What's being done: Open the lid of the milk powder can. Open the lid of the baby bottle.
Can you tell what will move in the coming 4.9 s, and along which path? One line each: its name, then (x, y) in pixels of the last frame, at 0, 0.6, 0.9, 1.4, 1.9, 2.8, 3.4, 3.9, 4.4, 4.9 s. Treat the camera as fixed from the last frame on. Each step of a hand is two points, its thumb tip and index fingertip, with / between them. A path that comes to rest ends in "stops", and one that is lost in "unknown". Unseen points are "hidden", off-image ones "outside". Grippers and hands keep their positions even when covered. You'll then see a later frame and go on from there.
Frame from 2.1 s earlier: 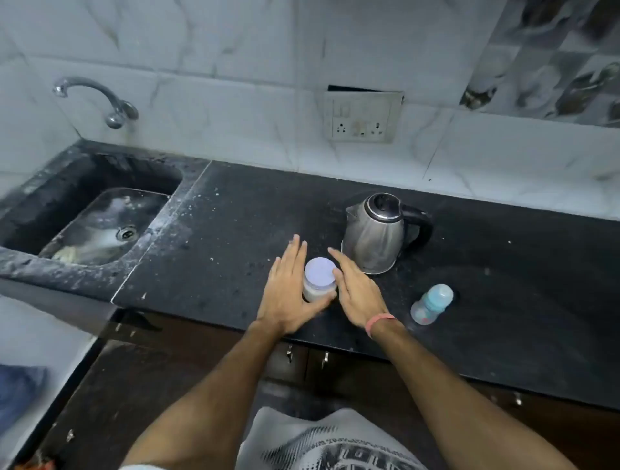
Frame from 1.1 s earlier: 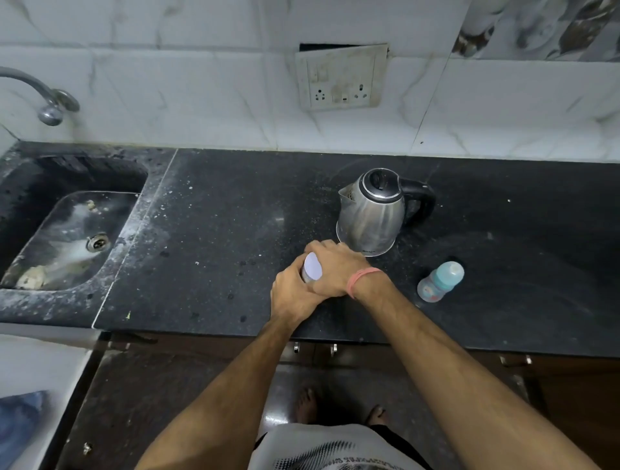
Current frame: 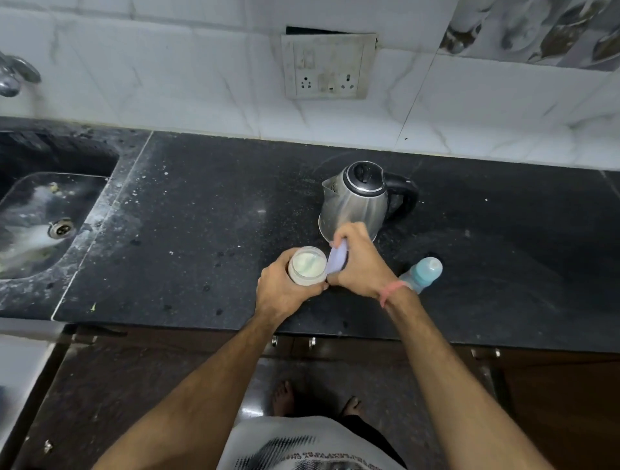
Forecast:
round lavender lid: (338, 257) (358, 288) stops
clear bottle cap: (429, 268) (429, 268) (429, 268) (429, 268) (429, 268) (432, 270) (445, 265) (464, 293) hidden hidden
left hand: (328, 290)/(309, 254) (330, 287)/(310, 253) (330, 287)/(307, 252) (330, 289)/(302, 250) (344, 315)/(329, 305) (434, 290)/(423, 271) (434, 293)/(422, 273) (431, 292)/(416, 264) (431, 292)/(413, 264) (420, 290)/(415, 271)
right hand: (329, 282)/(334, 248) (341, 304)/(357, 288) (343, 307)/(364, 277) (344, 305)/(359, 277) (381, 295)/(385, 281) (432, 290)/(415, 261) (447, 276)/(428, 261) (456, 303)/(459, 283) (462, 275)/(464, 244) (415, 284)/(428, 265)

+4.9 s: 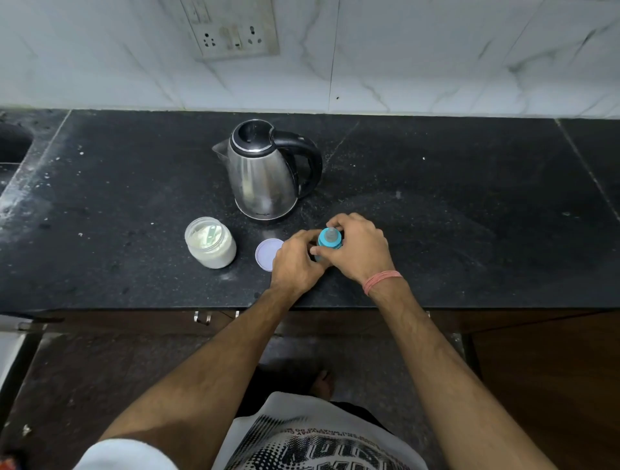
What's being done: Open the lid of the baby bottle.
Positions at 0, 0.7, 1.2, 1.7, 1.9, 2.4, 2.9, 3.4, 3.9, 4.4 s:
right hand: (312, 249)/(330, 228) (321, 246)/(329, 225) (320, 252)/(333, 226) (319, 246)/(334, 231) (321, 248)/(330, 227) (317, 247)/(332, 225) (328, 255)/(321, 230) (330, 256)/(321, 232) (324, 260)/(319, 233) (325, 254)/(319, 232)

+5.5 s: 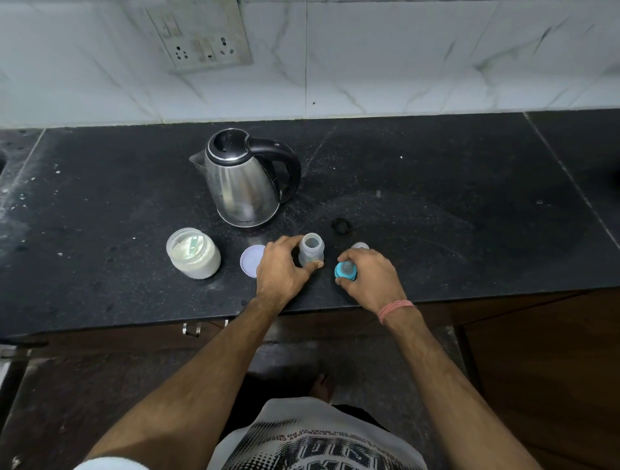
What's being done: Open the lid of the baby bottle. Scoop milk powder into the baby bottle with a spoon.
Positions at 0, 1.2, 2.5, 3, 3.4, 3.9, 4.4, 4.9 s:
teal bottle ring with nipple: (346, 270) hidden (338, 281) stops
small pale green scoop: (194, 246) (194, 246) (186, 248) (181, 246) (181, 246) (178, 240) (184, 245) (190, 245)
left hand: (324, 262)/(309, 237) (279, 270)/(254, 238) (211, 261)/(177, 236) stops
right hand: (338, 280)/(341, 258) (287, 232)/(288, 221) (187, 239)/(189, 237) (187, 236)/(187, 234) (189, 240)/(188, 238) (193, 237)/(191, 236) (193, 242)/(192, 242) (198, 239)/(197, 237)

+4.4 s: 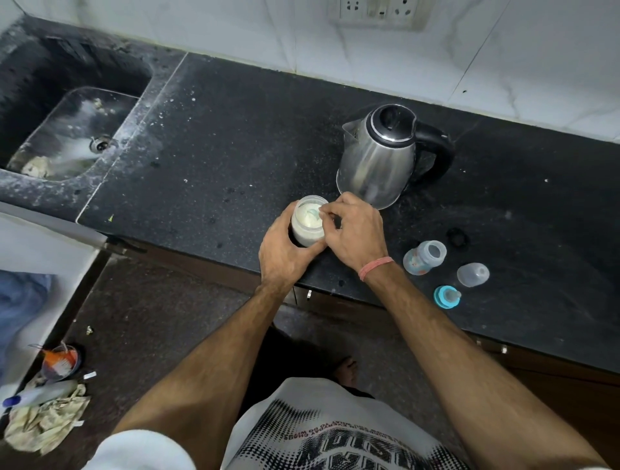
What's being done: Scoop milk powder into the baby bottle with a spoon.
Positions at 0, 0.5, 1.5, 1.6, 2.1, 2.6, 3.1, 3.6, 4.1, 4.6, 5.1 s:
small pale green scoop: (316, 214) (321, 215) (371, 207) (399, 206) (475, 249) (460, 255) (454, 258) (452, 259) (453, 260) (455, 259) (461, 257)
left hand: (332, 236)/(308, 204) (336, 235)/(306, 202) (371, 265)/(344, 252) (392, 268)/(365, 246) (450, 270)/(432, 242) (450, 271)/(431, 245) (450, 271)/(430, 246) (451, 270)/(432, 247) (450, 270)/(430, 244) (447, 270)/(430, 244) (448, 273)/(427, 240)
right hand: (325, 214)/(322, 213) (330, 212)/(328, 210) (395, 218)/(392, 215) (422, 224)/(418, 219) (498, 265)/(493, 262) (483, 264)/(480, 260) (476, 270)/(471, 261) (472, 273)/(464, 260) (474, 273)/(467, 261) (474, 270)/(469, 260) (479, 260)/(475, 253)

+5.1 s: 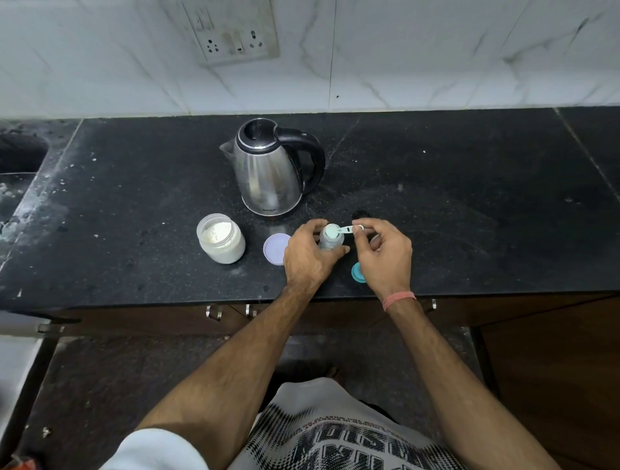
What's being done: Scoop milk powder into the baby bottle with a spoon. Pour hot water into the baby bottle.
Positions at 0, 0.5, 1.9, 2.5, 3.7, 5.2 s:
clear baby bottle: (330, 239) (329, 242) (329, 242) (329, 242) (330, 240) (223, 154)
small pale green scoop: (343, 230) (324, 210) (221, 232) stops
left hand: (349, 249)/(327, 226) (341, 249)/(300, 214) (234, 239)/(202, 223) (244, 246)/(198, 240) (348, 244)/(334, 225) (238, 143)/(211, 134)
right hand: (360, 228)/(356, 223) (348, 211)/(344, 208) (223, 226)/(220, 227) (222, 227)/(220, 218) (337, 214)/(334, 208) (271, 127)/(289, 152)

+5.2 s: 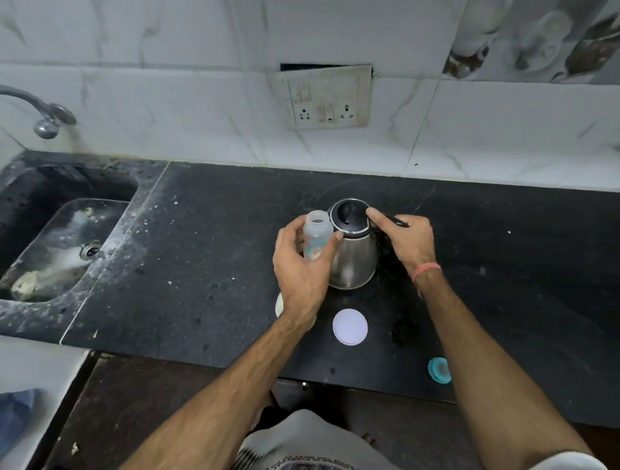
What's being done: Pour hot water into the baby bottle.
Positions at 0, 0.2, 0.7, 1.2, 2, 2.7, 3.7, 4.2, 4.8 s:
clear baby bottle: (317, 235) (300, 230) (352, 244) (369, 256) (368, 257) (372, 260) stops
steel electric kettle: (352, 246) (352, 246) (421, 253) (434, 265) (440, 261) (445, 264) (447, 264) stops
left hand: (338, 232)/(310, 219) (317, 227)/(296, 213) (371, 250)/(352, 228) (386, 267)/(371, 241) (386, 268)/(370, 242) (389, 274)/(373, 245) (389, 277)/(376, 248) stops
right hand: (368, 213)/(382, 238) (375, 208)/(380, 226) (476, 203)/(488, 249) (484, 214)/(495, 256) (480, 204)/(483, 240) (480, 202)/(485, 238) (472, 199)/(482, 234) stops

